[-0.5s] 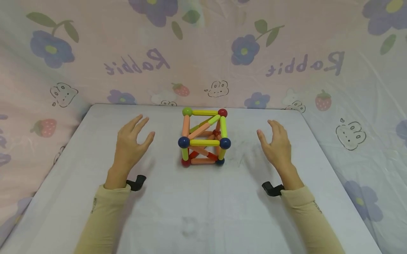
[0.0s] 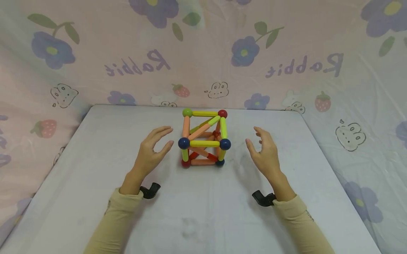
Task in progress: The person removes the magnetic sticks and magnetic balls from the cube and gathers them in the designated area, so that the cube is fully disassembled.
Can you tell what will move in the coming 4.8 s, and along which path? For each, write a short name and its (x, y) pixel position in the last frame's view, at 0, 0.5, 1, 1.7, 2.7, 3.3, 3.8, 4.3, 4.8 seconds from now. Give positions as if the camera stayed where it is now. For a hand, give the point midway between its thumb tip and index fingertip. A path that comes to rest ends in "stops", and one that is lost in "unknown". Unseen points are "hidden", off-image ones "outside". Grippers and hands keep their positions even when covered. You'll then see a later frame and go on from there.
dark blue magnetic ball: (225, 144) (225, 144) (225, 144) (219, 144) (221, 145) (221, 145) (232, 140) (236, 133) (233, 128)
left hand: (174, 137) (187, 144) (188, 144) (180, 145) stops
right hand: (253, 134) (230, 143) (221, 144) (215, 143) (218, 142) (218, 141) (226, 138) (230, 130) (232, 126)

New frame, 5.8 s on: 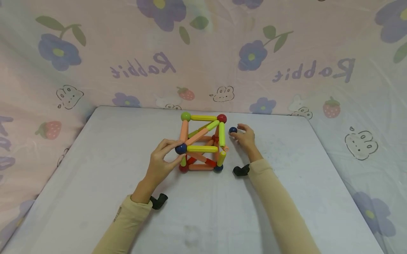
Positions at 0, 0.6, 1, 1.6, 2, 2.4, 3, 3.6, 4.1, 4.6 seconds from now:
long yellow magnetic stick: (202, 149) (202, 149) (203, 149) (200, 148) (204, 149) (228, 144) (236, 147) (231, 152) stops
right hand: (237, 129) (232, 131) (206, 147) (190, 151) (198, 148) (222, 139) (236, 137) (232, 143) (232, 144) (231, 129)

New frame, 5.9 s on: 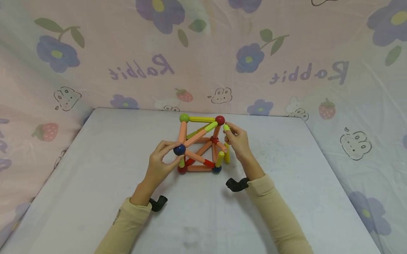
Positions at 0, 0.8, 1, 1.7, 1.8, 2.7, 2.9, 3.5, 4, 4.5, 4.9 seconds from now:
long lime green magnetic stick: (227, 131) (234, 152) (234, 152) stops
long yellow magnetic stick: (220, 159) (220, 159) (220, 159) (220, 159) (220, 159) (222, 163) (228, 175) (229, 176) (239, 163) (236, 153) (235, 153)
right hand: (227, 126) (235, 144) (234, 144) (235, 147) (233, 149) (222, 160) (221, 166) (224, 170) (234, 155) (238, 145) (238, 145)

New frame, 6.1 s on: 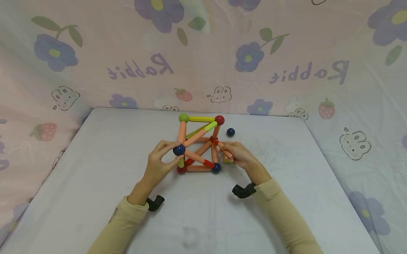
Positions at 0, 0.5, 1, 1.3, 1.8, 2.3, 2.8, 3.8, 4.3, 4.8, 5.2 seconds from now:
long peach magnetic stick: (226, 152) (237, 151) (240, 153) stops
short red magnetic stick: (216, 142) (216, 142) (216, 142) (216, 142) (216, 142) (217, 142) (219, 140) (222, 141) (228, 157) (231, 180) (230, 186)
right hand: (220, 147) (232, 145) (242, 147) (241, 148) (235, 145) (218, 139) (218, 142) (222, 142) (228, 154) (230, 178) (230, 184)

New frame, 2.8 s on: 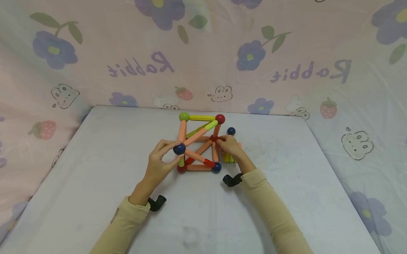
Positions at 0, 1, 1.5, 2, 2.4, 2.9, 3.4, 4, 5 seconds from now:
magnetic stick-and-ball cube: (200, 143) (201, 144) (201, 143) (200, 143) (201, 143) (201, 143) (201, 143) (200, 143) (187, 142)
short red magnetic stick: (220, 139) (222, 140) (228, 156) (231, 180) (231, 186) stops
right hand: (219, 141) (223, 141) (228, 154) (231, 177) (230, 183) (230, 175) (198, 157) (181, 152) (181, 156)

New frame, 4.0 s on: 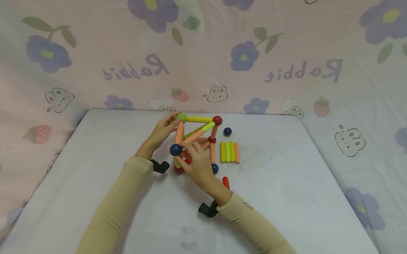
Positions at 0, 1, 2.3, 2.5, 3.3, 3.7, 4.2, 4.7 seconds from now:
magnetic stick-and-ball cube: (196, 144) (183, 143) (187, 144) stops
dark blue magnetic ball: (176, 150) (176, 156) (209, 146) stops
left hand: (181, 116) (159, 125) (173, 144) stops
right hand: (177, 153) (177, 157) (205, 145) stops

